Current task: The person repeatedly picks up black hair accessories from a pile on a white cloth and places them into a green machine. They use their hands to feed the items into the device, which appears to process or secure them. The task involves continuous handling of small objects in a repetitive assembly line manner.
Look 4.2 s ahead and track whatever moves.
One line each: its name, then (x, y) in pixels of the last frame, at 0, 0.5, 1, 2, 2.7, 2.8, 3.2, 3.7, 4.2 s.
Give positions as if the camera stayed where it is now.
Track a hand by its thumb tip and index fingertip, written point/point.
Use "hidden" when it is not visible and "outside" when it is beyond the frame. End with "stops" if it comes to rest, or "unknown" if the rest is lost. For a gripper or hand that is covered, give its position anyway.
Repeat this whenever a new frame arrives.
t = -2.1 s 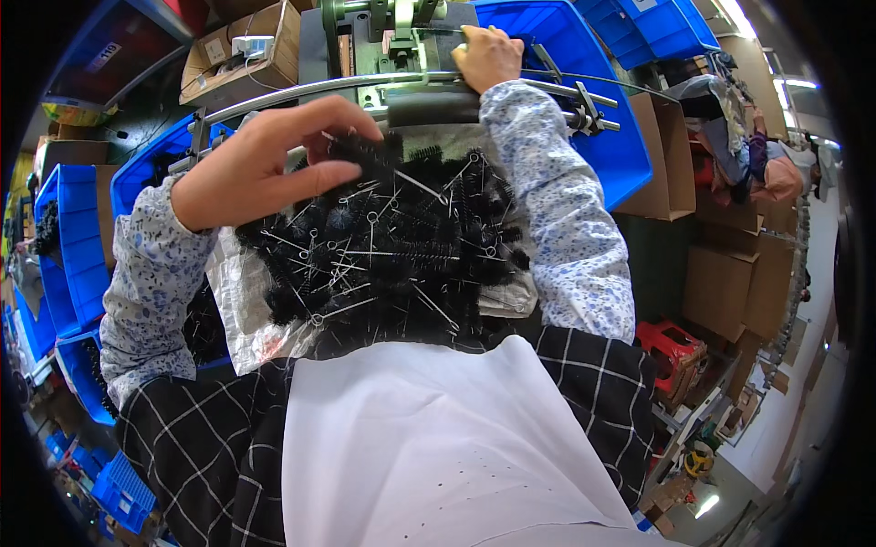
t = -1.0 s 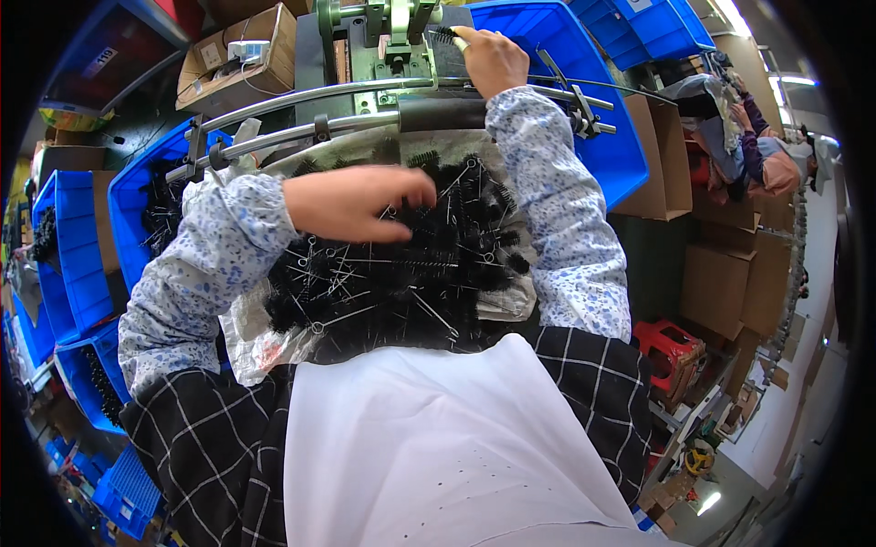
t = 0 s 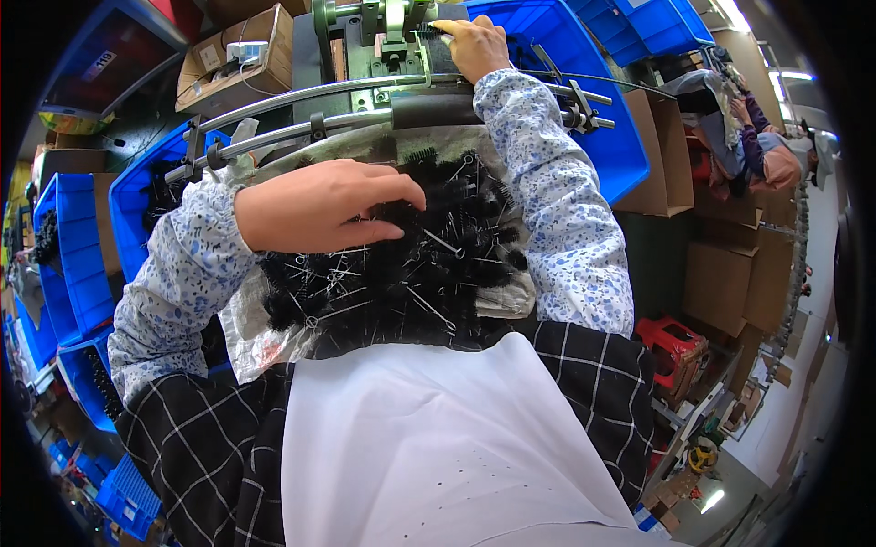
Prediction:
black wire-handled brush: (435, 29) (444, 28) (415, 25) hidden hidden hidden hidden hidden hidden
black wire-handled brush: (408, 222) (396, 189) (401, 175) (422, 70) (436, 25) (437, 26) (449, 29) (408, 27) (451, 30)
black wire-handled brush: hidden hidden hidden hidden (378, 189) (378, 184) (359, 176) (380, 163) (372, 144)
machine's sliding carriage with black grip: (438, 109) (440, 108) (404, 101) (447, 106) (447, 106) (447, 106) (443, 107) (404, 99) (444, 108)
left hand: (393, 237)/(415, 205) (353, 189)/(400, 162) (355, 175)/(384, 139) (386, 127)/(383, 78) (379, 209)/(393, 182) (377, 206)/(393, 178) (364, 200)/(376, 171) (383, 191)/(402, 158) (348, 152)/(383, 130)
right hand: (446, 37)/(435, 24) (461, 47)/(468, 35) (428, 42)/(437, 36) (416, 78)/(407, 64) (443, 29)/(436, 20) (443, 29)/(435, 19) (462, 48)/(474, 28) (421, 41)/(429, 38) (465, 47)/(473, 35)

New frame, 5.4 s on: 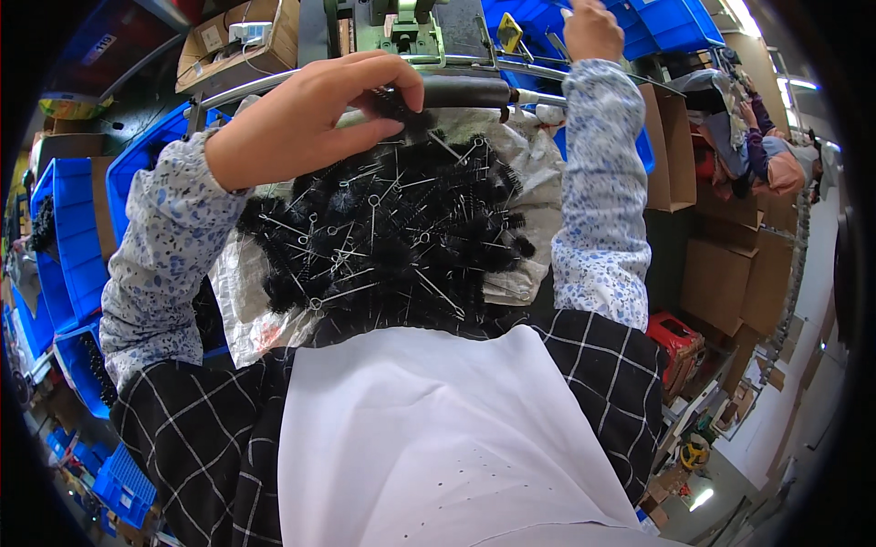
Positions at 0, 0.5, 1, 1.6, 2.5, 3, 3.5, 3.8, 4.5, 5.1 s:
black wire-handled brush: (413, 120) (455, 22) (449, 11) (455, 13) (436, 12) (454, 12) hidden hidden hidden hidden
black wire-handled brush: hidden hidden (478, 167) (379, 132) (377, 125) (370, 88) (441, 58) (459, 11) (447, 12) (440, 7)
black wire-handled brush: hidden hidden hidden hidden hidden hidden hidden hidden (425, 140) (399, 134)
machine's sliding carriage with black grip: (461, 92) (461, 92) (461, 92) (447, 88) (434, 85) (453, 83) stops
left hand: (394, 125)/(417, 99) (434, 117)/(448, 65) (445, 201)/(468, 177) (377, 142)/(391, 114) (368, 123)/(383, 93) (359, 98)/(377, 69) (420, 68)/(437, 47) (417, 112)/(413, 71) (407, 160)/(408, 128) (385, 145)/(392, 116)
right hand: (556, 10)/(563, 1) (465, 38)/(457, 25) (464, 20)/(457, 8) (469, 34)/(481, 15) (454, 26)/(464, 22) (488, 18)/(496, 8) (467, 43)/(452, 34) (466, 27)/(462, 10) (461, 19)/(455, 5) (451, 18)/outside

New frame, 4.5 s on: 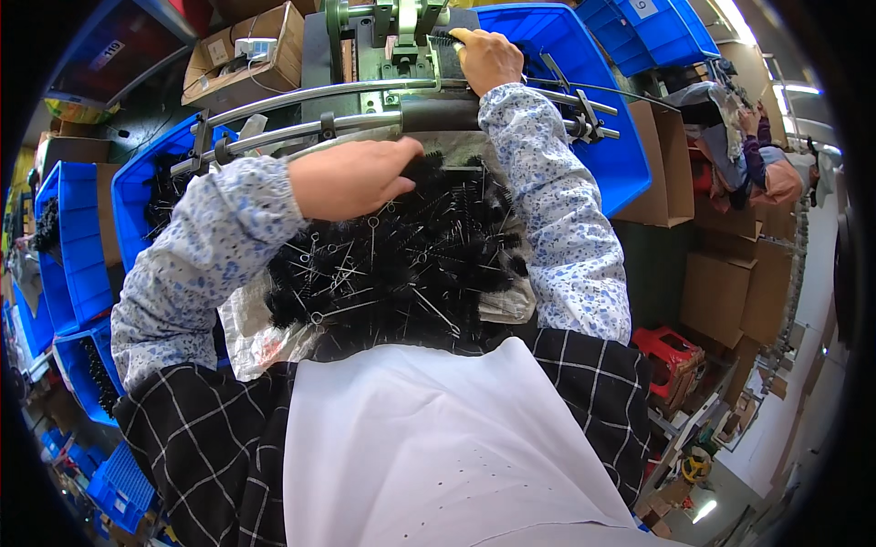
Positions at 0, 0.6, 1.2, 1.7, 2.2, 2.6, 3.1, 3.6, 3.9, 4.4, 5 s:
black wire-handled brush: (445, 38) (438, 33) (421, 40) (450, 37) hidden hidden hidden hidden hidden hidden hidden
black wire-handled brush: (424, 167) (400, 162) (396, 148) (379, 130) (408, 125) (439, 43) (435, 33) (451, 38) (430, 36) (453, 35) hidden
black wire-handled brush: hidden hidden hidden hidden hidden hidden (329, 226) (307, 188) (319, 163) (332, 125) (397, 119)
machine's sliding carriage with black grip: (446, 115) (446, 115) (416, 115) (443, 112) (445, 115) (445, 115) (445, 115) (445, 115) (420, 115) (446, 111) (448, 114)
left hand: (408, 186)/(409, 154) (387, 172)/(394, 145) (382, 158)/(387, 129) (352, 139)/(362, 111) (373, 130)/(387, 107) (350, 176)/(359, 130) (331, 241)/(336, 226) (304, 193)/(296, 173) (307, 170)/(299, 149) (301, 136)/(313, 112) (371, 122)/(379, 105)
right hand: (458, 45)/(453, 31) (449, 45)/(448, 24) (439, 51)/(447, 45) (463, 52)/(470, 43) (513, 31)/(518, 15) (452, 62)/(440, 44) (450, 39)/(440, 28) (466, 56)/(477, 40) (445, 53)/(453, 46) (467, 52)/(475, 45) (466, 59)/(463, 45)

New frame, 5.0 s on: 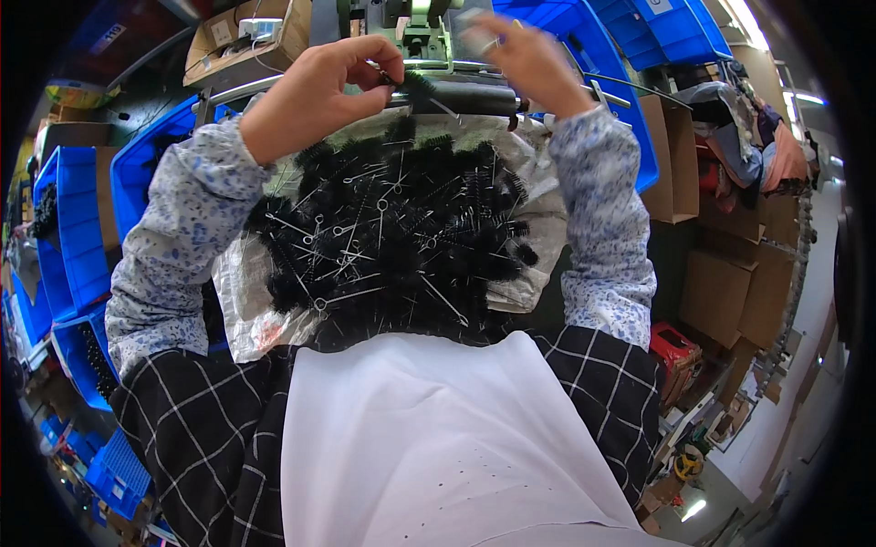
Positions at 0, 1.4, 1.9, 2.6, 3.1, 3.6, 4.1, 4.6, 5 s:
black wire-handled brush: (416, 92) (465, 16) (469, 17) (432, 19) (480, 21) hidden hidden hidden hidden
black wire-handled brush: hidden hidden (327, 193) (331, 188) (313, 123) (392, 84) (474, 20) stops
black wire-handled brush: hidden hidden hidden hidden hidden hidden (343, 182) (337, 174) (325, 136)
machine's sliding carriage with black grip: (469, 97) (469, 97) (469, 97) (412, 92) (472, 96) stops
left hand: (388, 93)/(398, 76) (312, 206)/(329, 173) (313, 207)/(324, 178) (320, 199)/(327, 187) (274, 125)/(301, 92) (389, 103)/(395, 74) (336, 194)/(350, 167) (331, 182)/(348, 154) (314, 150)/(325, 119)
right hand: (489, 39)/(486, 26) (476, 24)/(469, 14) (481, 31)/(486, 14) (446, 29)/(457, 26) (503, 23)/(506, 20) (422, 94)/(408, 87) (493, 27)/(491, 26) (485, 26)/(479, 23) (486, 35)/(495, 19)

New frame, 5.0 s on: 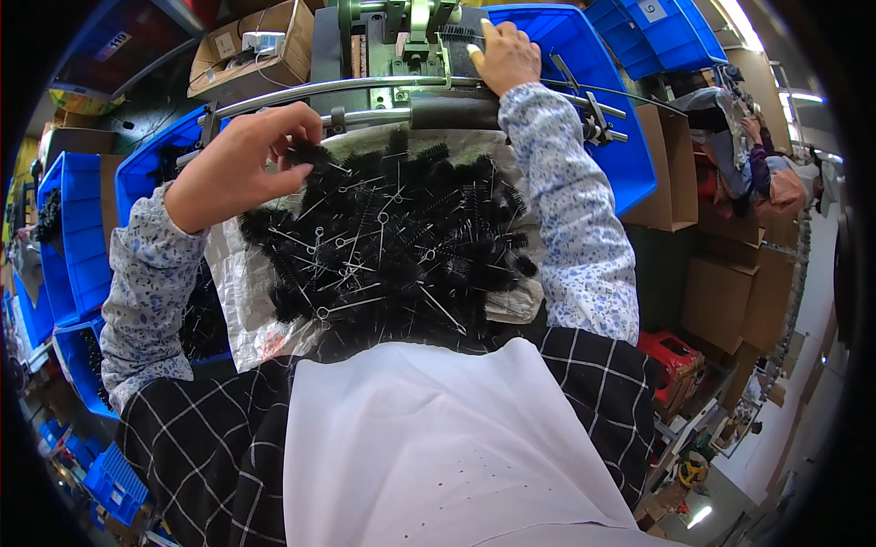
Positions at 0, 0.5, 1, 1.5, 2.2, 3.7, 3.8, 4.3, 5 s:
black wire-handled brush: (463, 31) (422, 36) (465, 33) hidden hidden hidden hidden hidden hidden
black wire-handled brush: (313, 156) (330, 133) (333, 125) (394, 100) (455, 31) (468, 34) (475, 33) hidden hidden
black wire-handled brush: hidden hidden hidden hidden (357, 182) (329, 97) (348, 102) (372, 94) (462, 36)
machine's sliding carriage with black grip: (457, 112) (403, 109) (459, 110) (458, 111) (458, 111) (466, 112) stops
left hand: (303, 170)/(314, 138) (318, 147)/(328, 113) (314, 137)/(325, 107) (378, 115)/(384, 91) (340, 200)/(357, 172) (309, 115)/(319, 89) (322, 115)/(337, 91) (381, 111)/(387, 84) (302, 192)/(309, 174)
right hand: (474, 47)/(482, 30) (437, 44)/(447, 39) (488, 40)/(490, 31) (457, 71)/(446, 56) (473, 38)/(464, 30) (495, 37)/(501, 35) (501, 34)/(502, 31) (400, 108)/(384, 87) (479, 38)/(468, 27)

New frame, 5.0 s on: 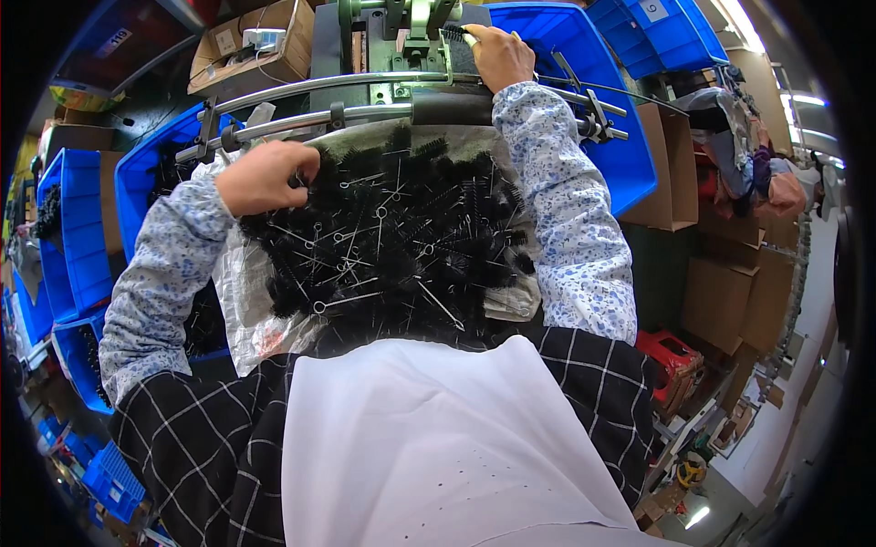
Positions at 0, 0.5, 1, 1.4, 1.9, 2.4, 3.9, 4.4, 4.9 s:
black wire-handled brush: (458, 34) (464, 31) (423, 32) (463, 34) hidden hidden hidden hidden hidden
black wire-handled brush: (312, 183) (322, 169) (328, 141) (324, 125) (385, 117) (465, 34) (433, 34) (463, 31) hidden
black wire-handled brush: hidden hidden hidden hidden hidden hidden (335, 161) (324, 119) (395, 133)
machine's sliding carriage with black grip: (460, 108) (458, 110) (405, 107) (458, 109) (461, 112) (461, 112) (421, 107) (458, 108) (458, 119)
left hand: (298, 191)/(305, 173) (302, 177)/(316, 152) (309, 155)/(322, 128) (304, 141)/(313, 119) (355, 126)/(365, 105) (374, 215)/(380, 186) (327, 188)/(344, 146) (322, 141)/(335, 109) (367, 141)/(378, 115)
right hand: (476, 36)/(465, 25) (480, 49)/(493, 30) (433, 44)/(443, 40) (482, 44)/(486, 36) (506, 46)/(510, 28) (482, 41)/(474, 26) (448, 46)/(458, 40) (480, 46)/(486, 39) (539, 31)/(539, 16)

